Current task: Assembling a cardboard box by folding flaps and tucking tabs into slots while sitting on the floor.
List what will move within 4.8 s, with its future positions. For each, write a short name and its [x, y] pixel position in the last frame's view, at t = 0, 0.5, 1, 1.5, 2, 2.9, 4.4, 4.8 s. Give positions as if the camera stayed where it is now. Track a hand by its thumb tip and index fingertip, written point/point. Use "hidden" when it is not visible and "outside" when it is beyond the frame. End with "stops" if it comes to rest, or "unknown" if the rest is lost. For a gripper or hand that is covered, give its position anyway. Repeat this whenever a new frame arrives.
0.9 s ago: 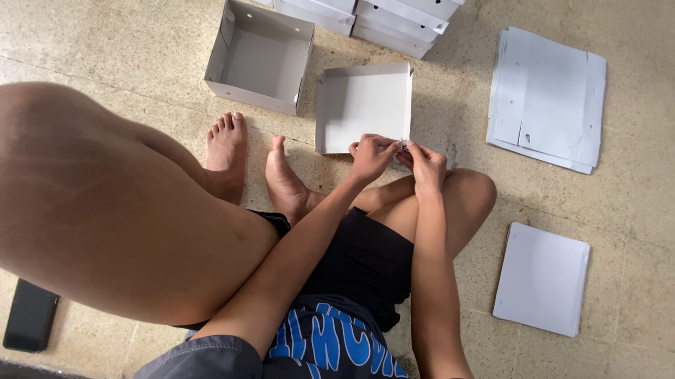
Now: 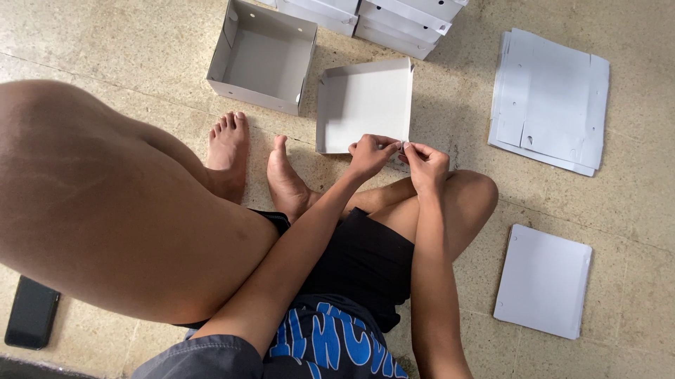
shallow white cardboard box lid: [365, 107] [363, 108] [368, 128] [370, 131] [353, 140] [355, 141] [349, 146] [346, 151]
left hand: [398, 146]/[401, 146] [397, 145]/[400, 146] [377, 175]/[387, 176] [397, 136]/[394, 133] [409, 137]/[409, 135] [405, 145]/[412, 142] [402, 138]/[405, 141] [396, 135]/[398, 141]
right hand: [404, 145]/[405, 142] [402, 151]/[403, 141] [416, 139]/[420, 136] [415, 139]/[435, 125] [414, 143]/[415, 140] [417, 141]/[415, 142] [408, 143]/[414, 133] [398, 150]/[408, 133]

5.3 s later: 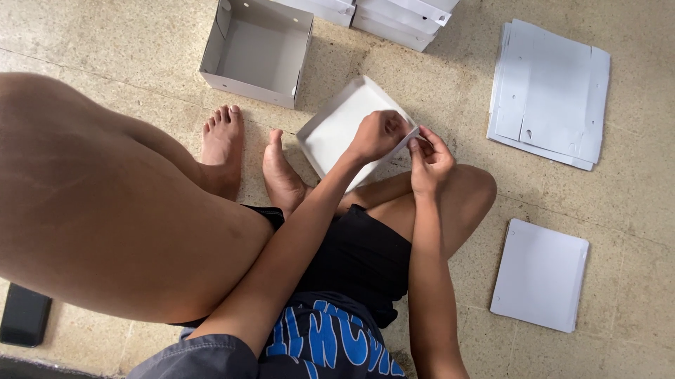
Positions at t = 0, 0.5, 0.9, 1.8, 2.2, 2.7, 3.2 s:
shallow white cardboard box lid: [356, 135] [367, 129] [379, 103] [383, 99] [381, 102] [369, 99] [368, 112]
left hand: [406, 135]/[404, 130] [414, 135]/[421, 136] [405, 142]/[405, 143] [350, 118]/[348, 107] [350, 126]/[347, 124] [380, 154]/[390, 130] [365, 159]/[377, 149]
right hand: [410, 140]/[421, 127] [420, 136]/[432, 125] [408, 144]/[410, 130] [410, 141]/[413, 139] [411, 142]/[412, 139] [406, 144]/[434, 122] [432, 131]/[437, 134]

